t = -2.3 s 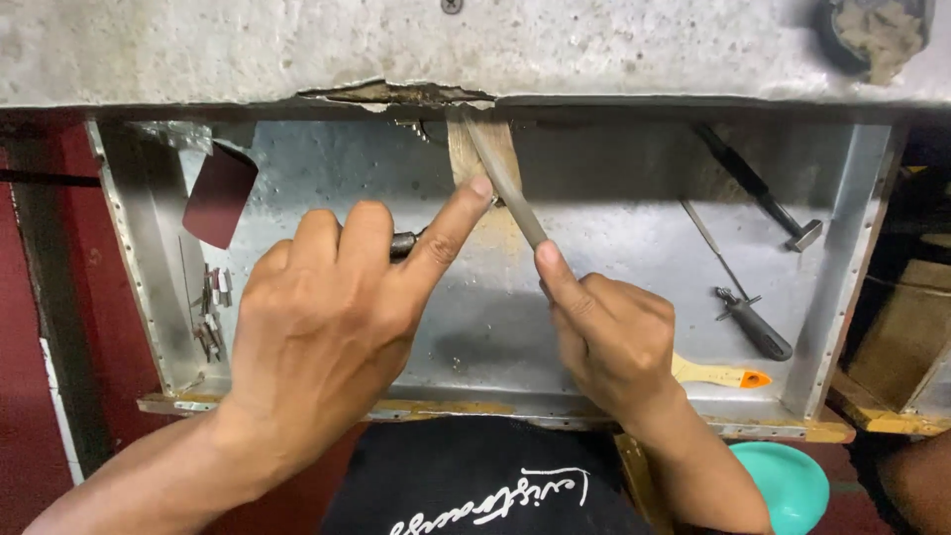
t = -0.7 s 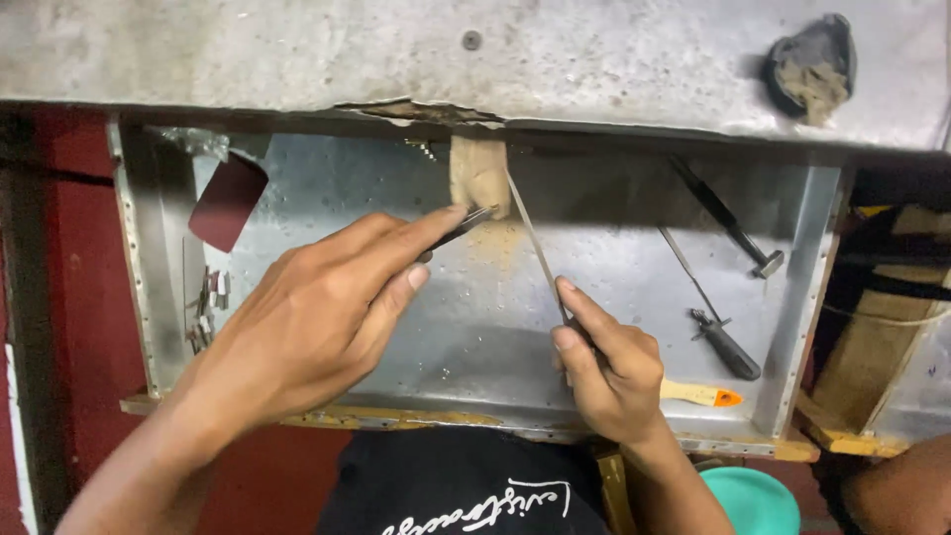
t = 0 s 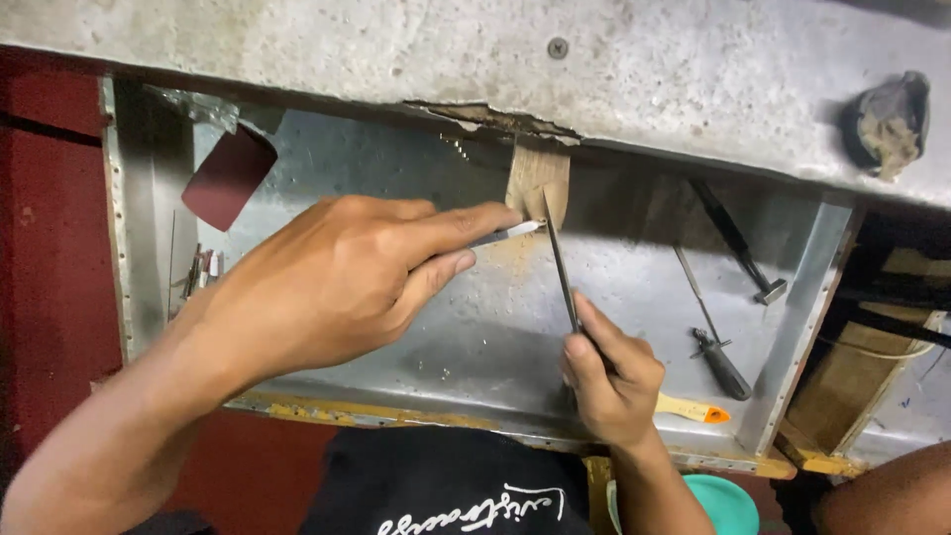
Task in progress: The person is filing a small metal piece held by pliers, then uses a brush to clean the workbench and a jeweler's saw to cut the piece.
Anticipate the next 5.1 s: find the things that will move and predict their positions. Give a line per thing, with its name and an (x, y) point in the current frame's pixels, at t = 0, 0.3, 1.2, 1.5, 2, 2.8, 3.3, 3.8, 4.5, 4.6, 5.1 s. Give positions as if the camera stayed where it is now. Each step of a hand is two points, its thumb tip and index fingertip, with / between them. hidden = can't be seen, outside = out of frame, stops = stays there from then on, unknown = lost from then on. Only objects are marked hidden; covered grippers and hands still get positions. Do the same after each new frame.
flat metal hand file: (566, 291) (581, 257) (570, 292) (574, 299) (569, 282) (559, 255) (569, 304) (567, 260) (556, 276) (551, 298) (668, 275)
red-handled pliers: (475, 242) (480, 252) (441, 254) (460, 261) (474, 263) (469, 258) (483, 258) (486, 245) (487, 247) (490, 248) (487, 417)
small metal piece: (541, 223) (533, 227) (541, 226) (553, 234) (556, 234) (548, 236) (550, 220) (542, 219) (532, 220) (533, 222) (560, 305)
left hand: (462, 269)/(514, 213) (460, 285)/(511, 213) (463, 282)/(522, 216) (438, 258)/(534, 209) (444, 257)/(553, 209) (445, 258)/(539, 208) (484, 280)/(535, 216) (471, 272)/(528, 212) (470, 275)/(524, 213) (469, 275)/(522, 214) (507, 427)/(561, 355)
right hand: (573, 340)/(581, 296) (581, 329)/(602, 274) (577, 353)/(591, 310) (590, 360)/(597, 327) (592, 347)/(597, 318) (595, 327)/(590, 302) (583, 360)/(588, 319) (570, 333)/(582, 296) (548, 341)/(566, 304) (548, 355)/(564, 319) (599, 337)/(600, 313)

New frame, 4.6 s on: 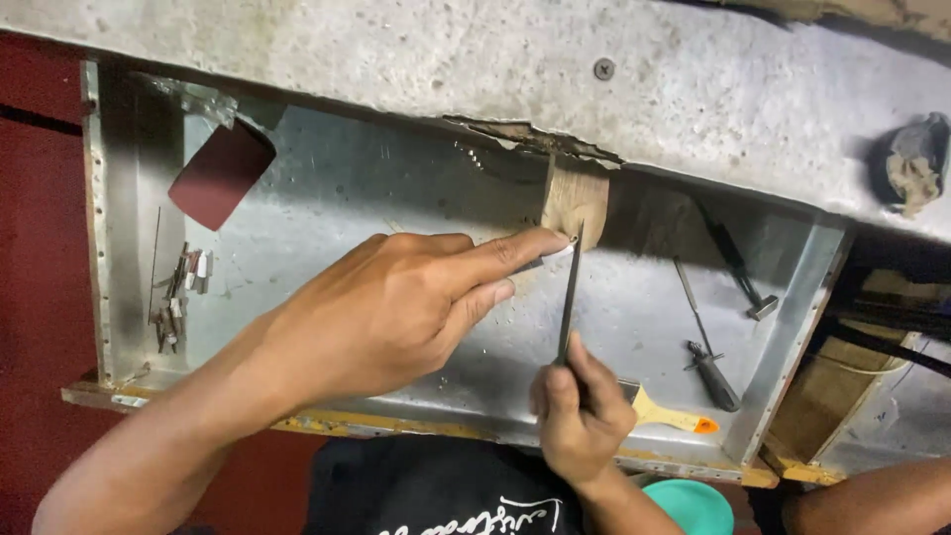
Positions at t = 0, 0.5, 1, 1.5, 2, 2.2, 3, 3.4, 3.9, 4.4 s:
flat metal hand file: (568, 309) (698, 294) (643, 368) (650, 361) (660, 350) (662, 346) (602, 316) (604, 299) (598, 285) (600, 278)
red-handled pliers: (526, 266) (523, 443) (546, 442) (545, 444) (544, 439) (549, 438) (488, 262) (494, 266) stops
small metal piece: (574, 241) (595, 326) (615, 402) (616, 414) (618, 405) (622, 402) (584, 241) (589, 245) stops
left hand: (503, 293)/(561, 231) (543, 453)/(595, 378) (530, 456)/(607, 394) (529, 462)/(609, 409) (525, 455)/(614, 397) (537, 456)/(618, 399) (484, 254)/(567, 229) (453, 251)/(575, 226) (453, 259)/(574, 222) (457, 258)/(577, 219)
right hand: (564, 368)/(581, 331) (629, 356)/(627, 330) (599, 406)/(604, 378) (600, 417)/(600, 391) (609, 406)/(597, 382) (608, 404)/(599, 375) (623, 390)/(630, 346) (630, 379)/(633, 347) (634, 373)/(625, 339) (637, 373)/(631, 341)

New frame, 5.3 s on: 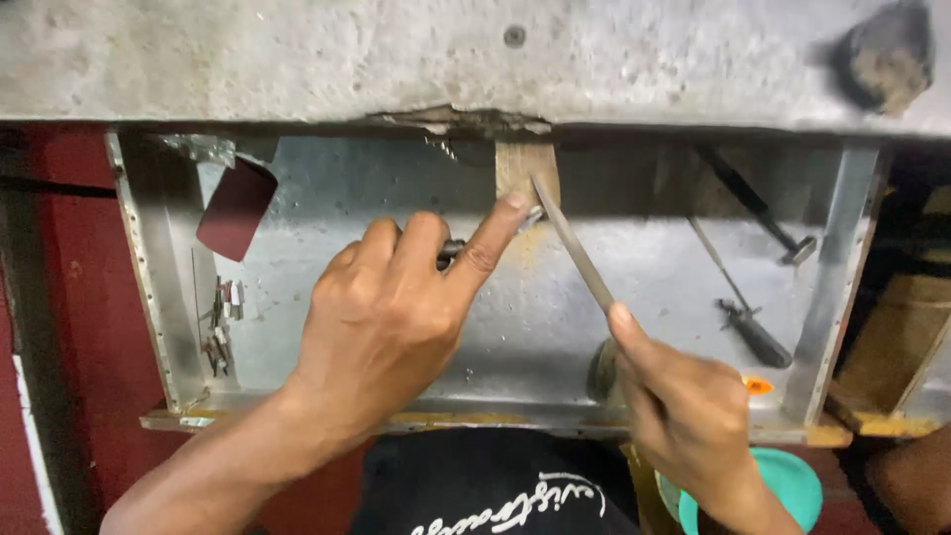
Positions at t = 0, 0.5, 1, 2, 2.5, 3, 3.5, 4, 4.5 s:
flat metal hand file: (588, 273) (573, 257) (563, 257) (569, 263) (567, 262) (578, 249) (618, 238) (604, 240) (552, 246)
red-handled pliers: (450, 251) (452, 253) (450, 256) (451, 254) (449, 251) (476, 295) (515, 398) (478, 284) (445, 252)
small metal piece: (538, 213) (537, 219) (532, 219) (537, 220) (539, 216) (534, 229) (589, 337) (528, 229) (523, 217)
left hand: (414, 250)/(518, 196) (416, 250)/(517, 198) (416, 245)/(516, 196) (427, 243)/(517, 203) (430, 242)/(515, 204) (496, 296)/(513, 224) (540, 418)/(575, 328) (481, 292)/(500, 237) (439, 248)/(512, 209)
right hand: (631, 355)/(619, 317) (639, 343)/(607, 309) (641, 342)/(594, 313) (618, 340)/(604, 305) (607, 347)/(608, 305) (608, 334)/(617, 286) (594, 342)/(589, 318) (621, 317)/(644, 278) (600, 321)/(597, 296)

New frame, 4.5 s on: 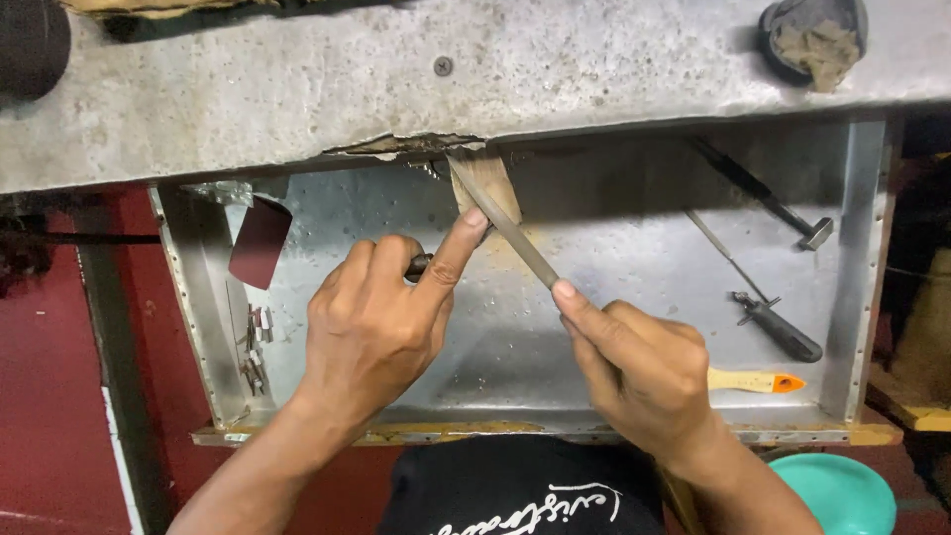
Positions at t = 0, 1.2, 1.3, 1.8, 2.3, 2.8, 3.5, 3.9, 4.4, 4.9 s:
flat metal hand file: (526, 251) (560, 287) (558, 285) (536, 263) (580, 289) (575, 289) (562, 242) (552, 277) (545, 295) (569, 265)
red-handled pliers: (421, 266) (423, 270) (421, 267) (424, 267) (445, 285) (418, 281) (437, 307) (417, 278) (424, 281) (414, 275)
small metal piece: (492, 226) (498, 226) (498, 221) (497, 229) (500, 232) (472, 225) (489, 252) (469, 220) (473, 224) (466, 216)
left hand: (419, 263)/(476, 220) (421, 264)/(476, 218) (420, 263)/(477, 218) (421, 258)/(478, 217) (462, 305)/(476, 227) (441, 302)/(474, 220) (453, 334)/(485, 244) (422, 293)/(465, 214) (424, 294)/(471, 209) (420, 287)/(461, 203)
right hand: (582, 320)/(571, 295) (597, 339)/(594, 313) (602, 346)/(596, 320) (585, 330)/(582, 300) (605, 331)/(602, 300) (586, 325)/(589, 289) (580, 315)/(580, 267) (576, 350)/(577, 302) (556, 357)/(560, 312) (595, 326)/(594, 282)

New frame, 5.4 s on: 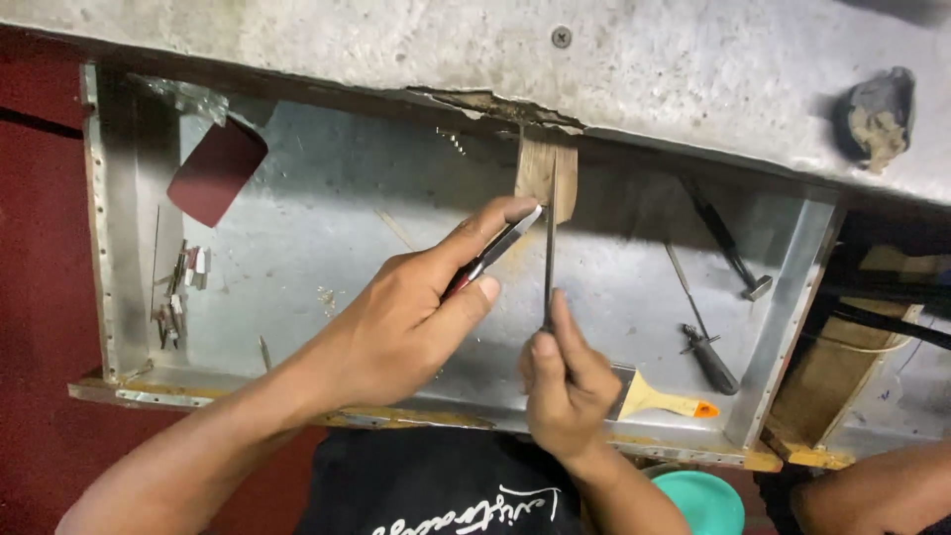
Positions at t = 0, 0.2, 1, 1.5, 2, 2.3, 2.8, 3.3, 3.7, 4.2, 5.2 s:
flat metal hand file: (550, 267) (547, 282) (625, 306) (547, 341) (541, 357) (537, 351) (517, 354) (535, 334) (547, 304) (547, 334) (533, 357)
red-handled pliers: (478, 265) (480, 267) (363, 378) (259, 376) (281, 315) (299, 324) (330, 336) (291, 331) (287, 336) (304, 338) (312, 325)
left hand: (486, 286)/(535, 199) (487, 289)/(535, 202) (350, 410)/(383, 354) (284, 384)/(266, 371) (285, 331)/(279, 307) (296, 345)/(292, 326) (321, 357)/(319, 341) (304, 355)/(297, 328) (292, 365)/(284, 339) (320, 366)/(292, 342) (327, 355)/(302, 333)
right hand: (544, 346)/(560, 302) (544, 355)/(560, 313) (617, 361)/(638, 333) (548, 382)/(558, 379) (535, 402)/(543, 385) (534, 399)/(545, 385) (516, 401)/(526, 394) (529, 390)/(536, 385) (542, 361)/(545, 356) (555, 386)/(566, 370) (357, 352)/(366, 353)

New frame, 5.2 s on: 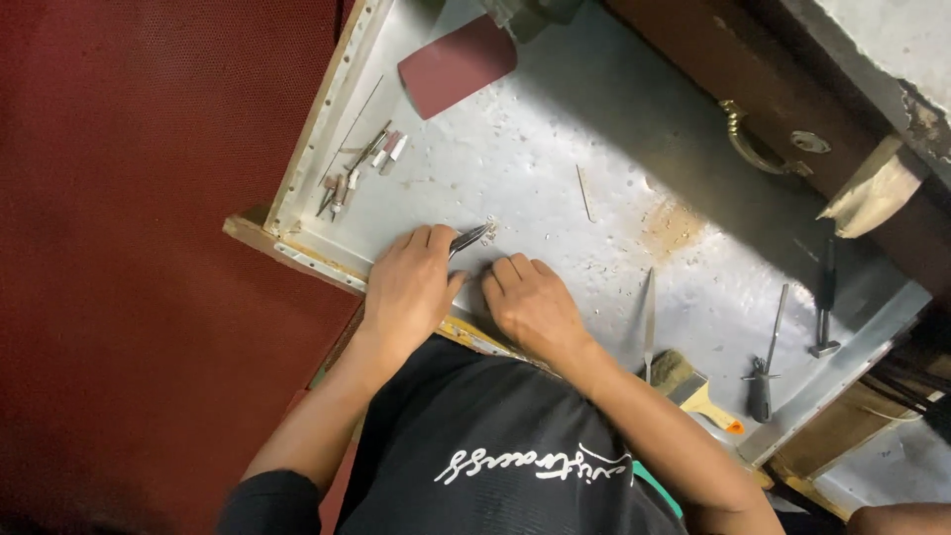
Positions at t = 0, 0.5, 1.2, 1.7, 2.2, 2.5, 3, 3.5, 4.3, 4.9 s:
flat metal hand file: (649, 339) (649, 339) (649, 339) (649, 339) (649, 339) (649, 339) (649, 339) (649, 339) (649, 339) (618, 348)
red-handled pliers: (459, 244) (455, 236) (447, 220) (442, 219) (438, 220) (436, 221) (601, 290) (663, 330) (585, 282) (671, 316)
small metal piece: hidden hidden hidden hidden hidden hidden hidden (694, 337) (604, 296) (704, 323)
left hand: (461, 278)/(448, 248) (470, 256)/(455, 220) (457, 237)/(448, 208) (455, 227)/(446, 207) (450, 226)/(440, 206) (446, 230)/(437, 209) (610, 305)/(614, 287) (683, 342)/(692, 328) (609, 293)/(597, 291) (704, 323)/(696, 316)
right hand: (492, 285)/(498, 288) (873, 290)/(855, 295) outside (538, 245)/(541, 242) (513, 273)/(516, 275) (497, 261)/(493, 260) (640, 304)/(645, 304) (666, 343)/(693, 330) (941, 503)/(877, 492) (628, 397)/(648, 393)

